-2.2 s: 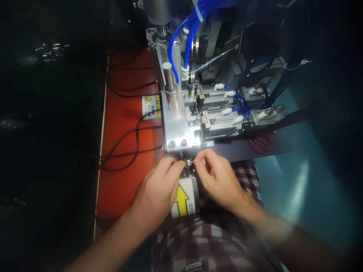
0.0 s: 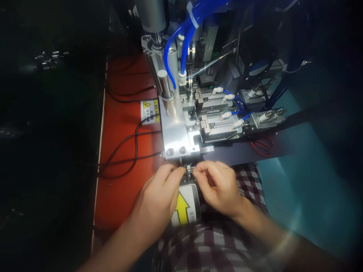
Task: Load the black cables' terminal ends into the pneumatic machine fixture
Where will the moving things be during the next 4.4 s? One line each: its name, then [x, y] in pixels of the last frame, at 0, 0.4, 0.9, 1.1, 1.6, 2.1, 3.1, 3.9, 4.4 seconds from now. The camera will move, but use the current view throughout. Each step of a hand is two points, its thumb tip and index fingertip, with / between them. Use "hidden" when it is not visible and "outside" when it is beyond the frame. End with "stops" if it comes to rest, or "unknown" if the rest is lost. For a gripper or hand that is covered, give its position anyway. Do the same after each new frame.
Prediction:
right hand: [197, 171]/[196, 174] [196, 166]/[196, 170] [196, 169]/[195, 171] [197, 169]/[196, 172] [194, 163]/[194, 170] [195, 163]/[196, 170] [197, 169]/[199, 170] [195, 167]/[196, 172] [194, 167]/[198, 174]

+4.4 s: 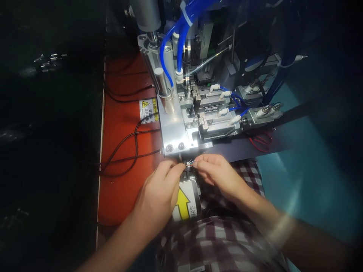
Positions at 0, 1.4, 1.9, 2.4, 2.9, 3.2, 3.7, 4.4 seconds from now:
black cable with colored wire ends: [189, 165] [189, 165] [189, 165] [188, 166] [188, 165] [187, 166] [203, 173] [220, 225]
left hand: [176, 175]/[184, 167] [175, 174]/[184, 167] [174, 175]/[185, 168] [174, 175]/[186, 169] [175, 175]/[185, 168] [175, 176]/[185, 168] [185, 187]/[200, 181] [224, 234]/[217, 228]
right hand: [193, 163]/[197, 170] [194, 162]/[195, 166] [198, 162]/[197, 165] [195, 165]/[194, 168] [196, 166]/[196, 172] [194, 164]/[193, 168] [215, 161]/[211, 166] [223, 226]/[226, 233]

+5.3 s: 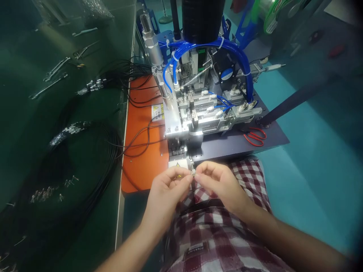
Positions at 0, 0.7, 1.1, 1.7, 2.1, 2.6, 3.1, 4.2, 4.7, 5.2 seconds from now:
black cable with colored wire ends: [193, 174] [194, 179] [194, 179] [194, 179] [192, 179] [195, 179] [195, 181] [192, 172] stops
right hand: [193, 176]/[197, 179] [195, 178]/[198, 181] [194, 180]/[198, 182] [198, 174]/[198, 179] [198, 179]/[196, 183] [199, 178]/[201, 184] [202, 181]/[200, 185] [192, 171]/[197, 180] stops

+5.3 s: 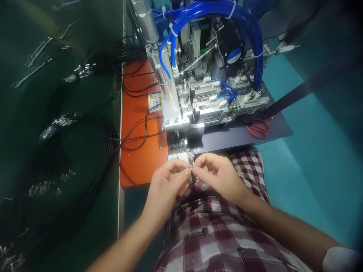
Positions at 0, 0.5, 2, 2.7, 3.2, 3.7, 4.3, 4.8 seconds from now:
black cable with colored wire ends: [191, 167] [191, 168] [182, 145] [179, 143] [183, 145] [185, 141] stops
left hand: [191, 168]/[190, 171] [190, 168]/[188, 173] [182, 141]/[182, 149] [180, 141]/[177, 148] [184, 143]/[180, 152] [177, 145]/[184, 144] stops
right hand: [192, 169]/[196, 173] [195, 169]/[197, 175] [183, 145]/[185, 145] [188, 140]/[190, 144] [185, 145]/[185, 150] [186, 138]/[191, 145] [187, 137]/[190, 143] [189, 138]/[191, 144]

